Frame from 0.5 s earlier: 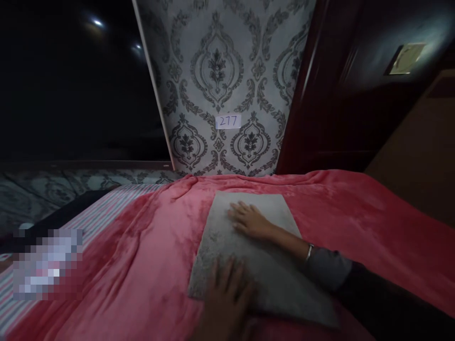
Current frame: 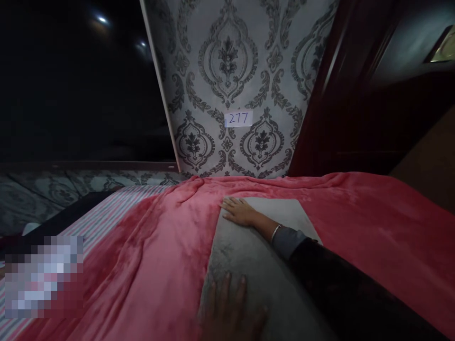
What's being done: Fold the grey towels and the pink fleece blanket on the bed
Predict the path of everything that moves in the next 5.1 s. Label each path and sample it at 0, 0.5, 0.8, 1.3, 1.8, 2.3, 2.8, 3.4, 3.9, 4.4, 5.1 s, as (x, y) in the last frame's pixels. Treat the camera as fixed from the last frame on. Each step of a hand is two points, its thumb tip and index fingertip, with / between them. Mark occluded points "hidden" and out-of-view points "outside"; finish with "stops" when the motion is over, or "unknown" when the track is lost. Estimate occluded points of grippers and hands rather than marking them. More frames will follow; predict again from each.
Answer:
folded grey towel: (262, 260) (262, 260) (262, 260) (262, 260) (262, 260) (262, 260) (262, 260) (262, 260) (272, 247) (271, 250) (270, 251)
left hand: (259, 320)/(267, 305) (245, 310)/(262, 302) (249, 337)/(261, 303) (301, 269)/(306, 248) (310, 227)/(301, 208) (308, 216)/(301, 201) (295, 255)/(297, 233) (226, 244)/(224, 227) (227, 247)/(217, 224) (230, 251)/(222, 225) (229, 251)/(219, 227)
right hand: (223, 217)/(219, 205) (227, 211)/(226, 198) (265, 291)/(250, 258) outside/(275, 299) outside/(276, 298) outside/(280, 298) outside/(277, 299) (332, 310)/(312, 276) (332, 277)/(325, 272) (335, 275)/(330, 276) (337, 278)/(337, 282)

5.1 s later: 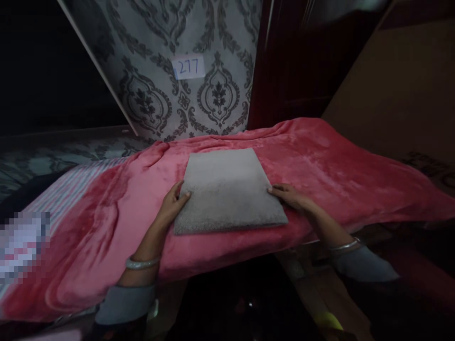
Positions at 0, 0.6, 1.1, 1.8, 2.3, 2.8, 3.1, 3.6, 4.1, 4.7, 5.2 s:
folded grey towel: (225, 187) (224, 188) (223, 193) (224, 193) (224, 196) (222, 192) (225, 187) stops
left hand: (192, 191)/(184, 180) (187, 178)/(182, 171) (194, 161)/(190, 167) (190, 162)/(189, 168) (189, 165)/(188, 170) unknown
right hand: (265, 189)/(268, 193) (254, 156)/(257, 166) (250, 155)/(249, 159) (249, 156)/(251, 158) (250, 160)/(252, 157) (253, 165)/(256, 159) (257, 172)/(260, 162) (264, 196)/(266, 179) (242, 207)/(240, 189) (241, 211)/(237, 196) (230, 215)/(221, 201)

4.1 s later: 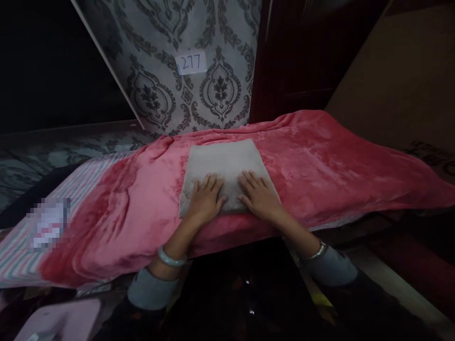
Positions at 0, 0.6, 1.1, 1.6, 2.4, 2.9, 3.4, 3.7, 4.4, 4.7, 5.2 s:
left hand: (221, 194)/(220, 179) (218, 200)/(218, 188) (222, 215)/(226, 204) (200, 202)/(198, 190) (201, 200)/(198, 189) (232, 214)/(234, 195) (257, 196)/(264, 186) (252, 178)/(257, 169) (226, 198)/(234, 183) (216, 189)/(221, 174) (203, 172)/(206, 164)
right hand: (240, 194)/(239, 177) (239, 197)/(236, 184) (228, 202)/(220, 189) (218, 193)/(208, 181) (252, 180)/(250, 167) (253, 202)/(252, 186) (259, 206)/(251, 195) (260, 206)/(252, 195) (232, 208)/(222, 197) (228, 217)/(217, 205) (212, 212)/(202, 203)

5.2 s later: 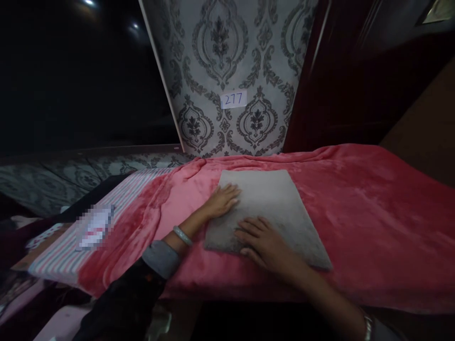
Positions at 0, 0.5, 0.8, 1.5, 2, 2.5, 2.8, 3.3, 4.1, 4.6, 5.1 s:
left hand: (235, 200)/(238, 191) (235, 182)/(233, 175) (233, 186)/(232, 179) (256, 254)/(272, 228) (264, 252)/(271, 227) (266, 253)/(272, 228) (269, 255)/(273, 229) (233, 241)/(235, 224) (216, 227)/(213, 213) (217, 227)/(217, 214) (245, 242)/(243, 220)
right hand: (243, 249)/(233, 236) (232, 262)/(222, 237) (237, 248)/(229, 228) (269, 182)/(268, 174) (277, 208)/(273, 193) (287, 222)/(284, 203) (295, 239)/(289, 218) (270, 259)/(261, 236) (316, 242)/(315, 225) (315, 244)/(306, 228) (274, 255)/(261, 236)

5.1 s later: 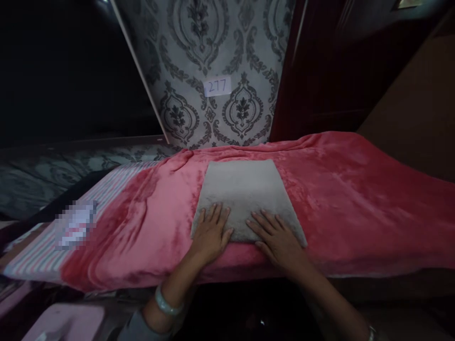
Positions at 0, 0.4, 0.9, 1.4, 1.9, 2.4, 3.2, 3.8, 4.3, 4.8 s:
left hand: (229, 230)/(228, 210) (210, 212)/(207, 198) (224, 193)/(225, 180) (222, 169)/(216, 162) (235, 234)/(246, 213) (234, 243)/(250, 221) (235, 234)/(251, 217) (241, 233)/(242, 206) (218, 225)/(213, 204) (231, 206)/(235, 193)
right hand: (256, 239)/(245, 223) (250, 233)/(241, 219) (217, 250)/(205, 230) (216, 250)/(204, 229) (234, 196)/(225, 187) (236, 170)/(233, 163) (258, 166)/(257, 161) (239, 230)/(231, 212) (240, 228)/(229, 214) (228, 240)/(217, 227)

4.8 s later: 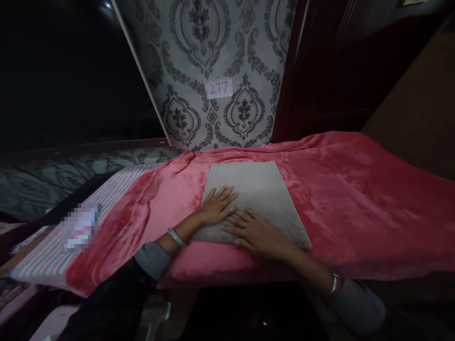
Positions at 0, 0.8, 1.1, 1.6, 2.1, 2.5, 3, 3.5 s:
left hand: (234, 209)/(239, 195) (233, 176)/(231, 168) (235, 170)/(228, 165) (250, 183)/(248, 173) (247, 213)/(251, 199) (221, 223)/(221, 207) (202, 221)/(206, 215) (202, 223)/(204, 217)
right hand: (232, 243)/(221, 230) (231, 244)/(218, 229) (231, 244)/(218, 228) (235, 235)/(224, 223) (266, 205)/(264, 191) (289, 209)/(287, 195) (303, 231)/(294, 223) (268, 228)/(271, 222)

